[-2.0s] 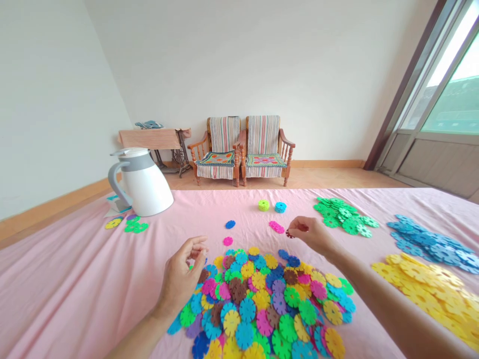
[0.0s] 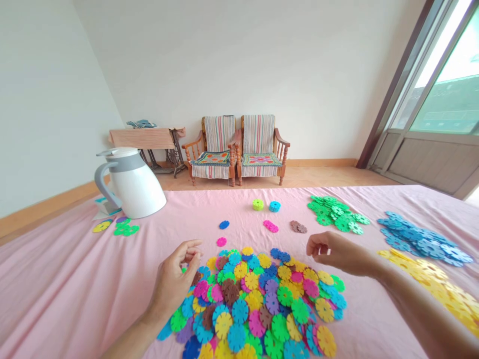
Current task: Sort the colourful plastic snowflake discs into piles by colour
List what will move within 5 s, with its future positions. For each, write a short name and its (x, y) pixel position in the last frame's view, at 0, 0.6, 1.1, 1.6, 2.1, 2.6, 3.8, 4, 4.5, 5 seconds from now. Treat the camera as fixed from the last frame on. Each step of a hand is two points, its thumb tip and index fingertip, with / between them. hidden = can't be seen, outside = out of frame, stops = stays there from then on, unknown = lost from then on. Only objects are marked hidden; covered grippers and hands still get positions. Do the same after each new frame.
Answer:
brown snowflake disc: hidden (311, 271) (311, 263) (302, 230) stops
green snowflake disc: (337, 283) (337, 283) (337, 283) (337, 283) (334, 280) (327, 266) (322, 252) hidden hidden hidden
left hand: (200, 254)/(201, 244) (201, 255)/(203, 246) (201, 256)/(203, 246) (202, 255)/(203, 246) (201, 255)/(203, 246) (201, 255)/(203, 247) (202, 255)/(205, 249) (203, 256)/(206, 251) (211, 260)/(217, 257) (223, 245)/(226, 249)
right hand: (318, 257)/(312, 258) (318, 280)/(311, 273) (318, 263)/(317, 262) (314, 231)/(314, 232) (346, 284)/(335, 275) (334, 263)/(333, 262) (285, 256)/(279, 261) (285, 252)/(282, 259) (288, 252)/(286, 256) (294, 246)/(295, 258)

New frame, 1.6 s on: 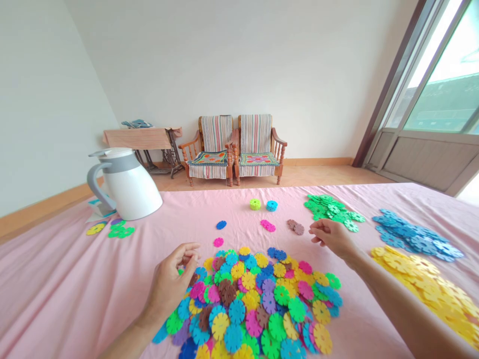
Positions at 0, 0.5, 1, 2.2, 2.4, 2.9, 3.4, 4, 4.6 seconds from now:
green snowflake disc: (333, 281) (331, 278) (323, 264) (318, 250) hidden hidden hidden hidden hidden
pink snowflake disc: (218, 241) (218, 241) (218, 241) (218, 241) (218, 241) (218, 241) (217, 241) (263, 221) (267, 222)
left hand: (199, 256)/(200, 247) (198, 256)/(199, 247) (198, 256)/(200, 248) (199, 256)/(201, 250) (199, 256)/(202, 251) (207, 260)/(213, 257) (220, 245)/(223, 250) (260, 218)/(260, 226) (286, 276)/(282, 263)
right hand: (310, 229)/(310, 231) (342, 281)/(332, 273) (330, 261)/(329, 260) (282, 255)/(276, 260) (282, 251)/(279, 258) (285, 251)/(283, 255) (291, 245)/(292, 256) (293, 242)/(293, 251) (293, 243)/(293, 251)

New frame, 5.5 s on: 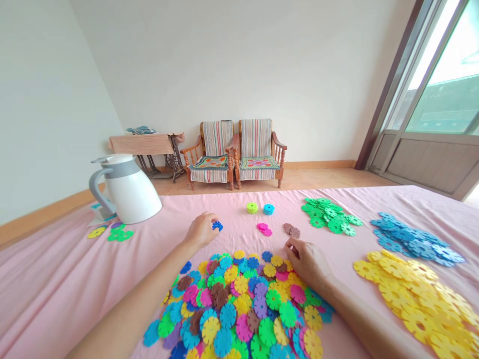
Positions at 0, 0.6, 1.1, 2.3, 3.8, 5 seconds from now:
dark blue snowflake disc: (253, 262) (252, 261) (252, 259) (218, 227) stops
left hand: (216, 229)/(221, 223) (255, 270)/(256, 261) (258, 269)/(258, 263) (215, 222)/(217, 223) (220, 231)/(222, 228) (235, 258)/(245, 260)

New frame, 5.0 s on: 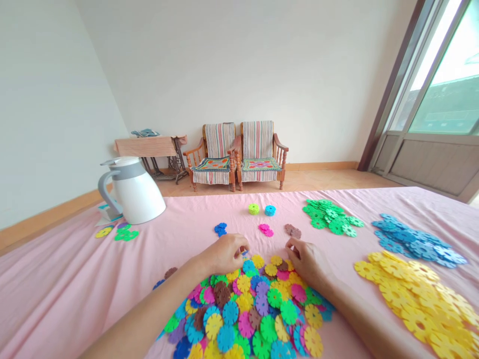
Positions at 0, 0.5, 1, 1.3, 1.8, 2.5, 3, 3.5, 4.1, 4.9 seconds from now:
heap of mixed-colour discs: (244, 305) (244, 305) (244, 305) (244, 305) (244, 305) (244, 305) (244, 305) (244, 305) (244, 305) (238, 318)
dark blue snowflake disc: (244, 252) (242, 253) (222, 232) stops
large blue snowflake disc: hidden hidden hidden hidden hidden hidden (226, 270) (234, 277) hidden hidden
left hand: (238, 257)/(248, 259) (238, 251)/(243, 252) (215, 230)/(218, 229) (178, 261)/(185, 257) (199, 278)/(205, 272) (198, 292)/(206, 278) (224, 272)/(228, 264) (236, 277)/(243, 265) (213, 252)/(215, 250) (198, 249)/(200, 249)
right hand: (289, 249)/(288, 253) (290, 250)/(288, 254) (289, 250)/(288, 254) (289, 250)/(288, 254) (289, 251)/(288, 254) (290, 251)/(289, 254) (283, 250)/(280, 256) (266, 265)/(265, 272) unknown

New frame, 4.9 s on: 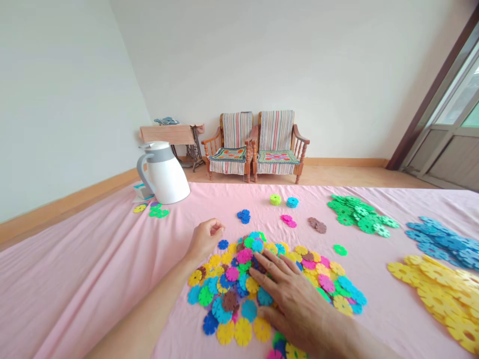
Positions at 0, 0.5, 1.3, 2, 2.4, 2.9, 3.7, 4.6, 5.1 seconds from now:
heap of mixed-colour discs: (266, 294) (270, 293) (275, 290) (276, 291) (272, 289) (273, 285) stops
light blue snowflake disc: hidden hidden hidden hidden hidden (248, 246) (228, 225) (220, 224) (220, 224)
left hand: (223, 230)/(225, 230) (225, 231)/(226, 232) (243, 250)/(256, 253) (247, 243)/(267, 236) (245, 245)/(257, 241) (251, 249)/(261, 251) (224, 223)/(224, 224) (247, 241)/(255, 242) (215, 223)/(219, 217)
right hand: (261, 313)/(246, 273) (304, 272)/(294, 275) (317, 265)/(304, 256) (305, 258)/(284, 246) (305, 247)/(291, 247) (306, 253)/(294, 255) (306, 254)/(296, 261) stops

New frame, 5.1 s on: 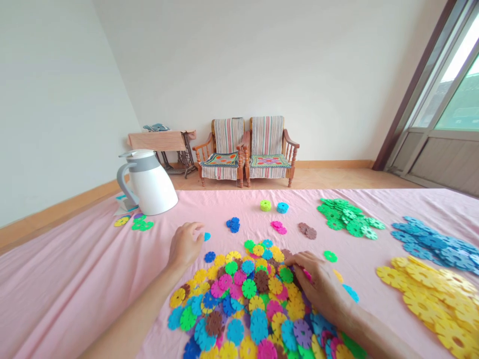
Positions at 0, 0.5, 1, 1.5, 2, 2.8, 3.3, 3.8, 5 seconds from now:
light blue snowflake disc: (248, 267) (248, 266) (245, 263) (201, 240) stops
large yellow snowflake disc: hidden hidden hidden hidden (221, 260) (259, 272) (351, 268) hidden hidden
left hand: (203, 234)/(207, 228) (249, 276)/(260, 264) (241, 261)/(251, 263) (200, 233)/(203, 229) (226, 266)/(241, 256) (256, 272)/(260, 269) (209, 228)/(211, 227) (191, 226)/(192, 223) (192, 229)/(194, 226)
right hand: (295, 265)/(284, 270) (294, 265)/(285, 271) (293, 264)/(284, 271) (294, 265)/(285, 272) (293, 265)/(284, 270) (276, 282)/(271, 280) (349, 259)/(353, 267) (369, 282)/(373, 281) (361, 298)/(349, 288)

